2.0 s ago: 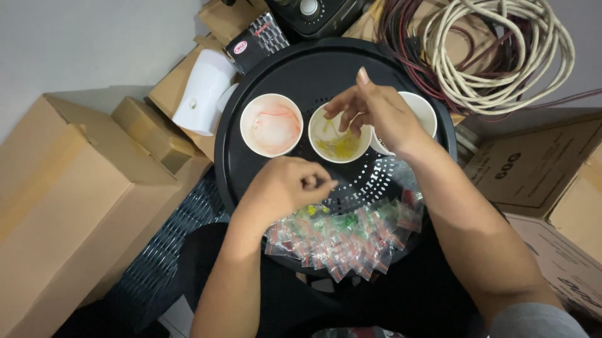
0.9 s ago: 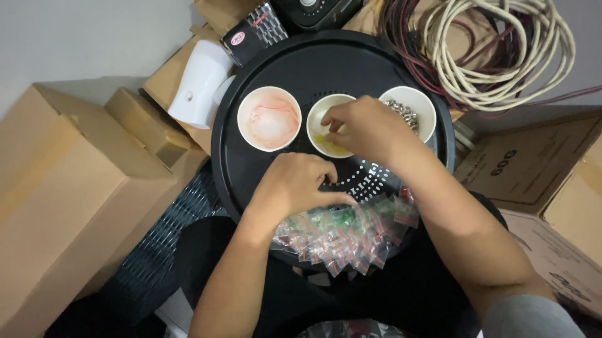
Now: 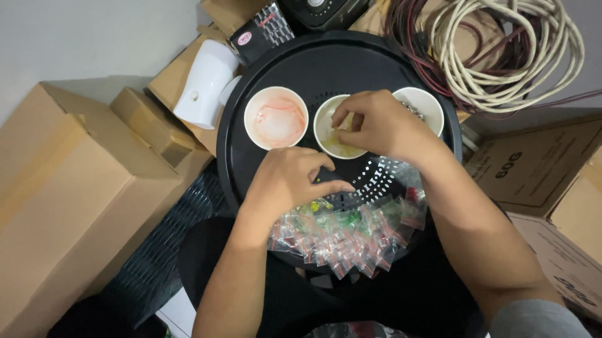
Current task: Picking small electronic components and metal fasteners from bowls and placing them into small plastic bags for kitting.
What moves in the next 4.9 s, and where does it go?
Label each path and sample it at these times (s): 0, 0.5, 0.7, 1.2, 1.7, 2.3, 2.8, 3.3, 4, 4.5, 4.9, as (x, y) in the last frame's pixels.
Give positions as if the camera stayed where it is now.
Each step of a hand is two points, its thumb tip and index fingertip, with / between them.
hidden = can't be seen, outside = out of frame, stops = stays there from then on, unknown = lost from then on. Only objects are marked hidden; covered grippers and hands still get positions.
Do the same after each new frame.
small clear zip bag: hidden hidden hidden hidden hidden hidden hidden hidden (282, 120) (317, 152) (338, 152)
yellow LED: hidden (332, 142) (332, 144) (330, 156) hidden hidden (355, 187) (355, 187) (355, 187) hidden hidden
left hand: (345, 188)/(329, 172) (325, 148)/(328, 138) (324, 147)/(330, 141) (321, 158)/(325, 156) (340, 182)/(342, 186) (354, 177)/(348, 176) (295, 143)/(292, 141) (281, 120)/(276, 120) (287, 115)/(279, 115) (326, 151)/(322, 137) (340, 170)/(330, 130)
right hand: (341, 136)/(335, 126) (343, 147)/(325, 119) (340, 149)/(318, 111) (354, 139)/(335, 96) (350, 119)/(343, 84) (350, 120)/(343, 87) (355, 130)/(349, 104) (347, 130)/(340, 111) (345, 126)/(338, 109) (317, 160)/(326, 121) (345, 148)/(347, 132)

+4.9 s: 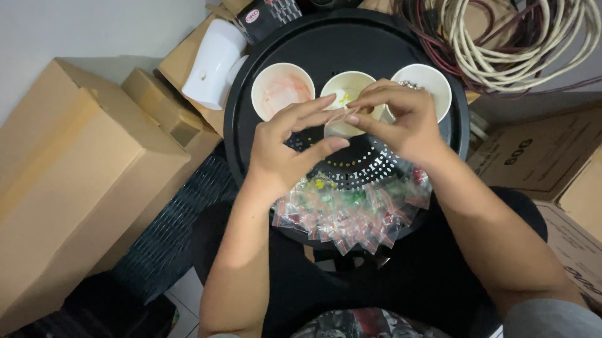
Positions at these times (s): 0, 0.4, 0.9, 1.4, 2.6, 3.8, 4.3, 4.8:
small clear zip bag: (341, 123) (346, 125) (334, 128) (309, 127) (279, 115) (293, 116) (282, 114) (293, 116)
yellow LED: hidden hidden hidden hidden (311, 135) (319, 92) hidden hidden
yellow LED: (311, 145) (311, 145) (311, 145) (311, 145) (311, 145) (311, 145) (320, 127) (333, 99)
left hand: (343, 140)/(333, 100) (353, 151)/(346, 107) (340, 125)/(331, 122) (330, 142)/(313, 109) (302, 120)/(281, 101) (307, 125)/(291, 98) (298, 120)/(283, 95) (303, 124)/(290, 99)
right hand: (348, 121)/(351, 105) (356, 127)/(356, 105) (345, 123)/(343, 115) (319, 127)/(319, 114) (327, 151)/(318, 139) (325, 102)/(320, 93) (322, 153)/(322, 152) (340, 101)/(339, 90)

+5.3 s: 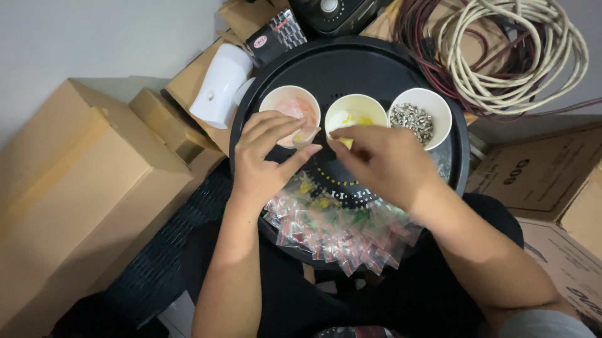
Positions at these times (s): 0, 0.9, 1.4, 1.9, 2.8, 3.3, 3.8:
small clear zip bag: (305, 136) (290, 133) (311, 141) (302, 133) (290, 131) (322, 135) (316, 133)
yellow LED: (319, 169) (343, 116) (317, 132) hidden hidden hidden hidden
yellow LED: (323, 174) (323, 174) (323, 174) (330, 156) (342, 123) (333, 130) hidden
left hand: (317, 142)/(305, 119) (310, 138)/(298, 116) (328, 149)/(315, 124) (287, 125)/(300, 100) (314, 135)/(303, 100) (339, 149)/(328, 114) (335, 145)/(325, 111)
right hand: (333, 146)/(330, 137) (349, 126)/(343, 117) (331, 138)/(323, 132) (324, 174)/(327, 174) (350, 131)/(341, 121) (343, 129)/(337, 123) (345, 122)/(344, 117)

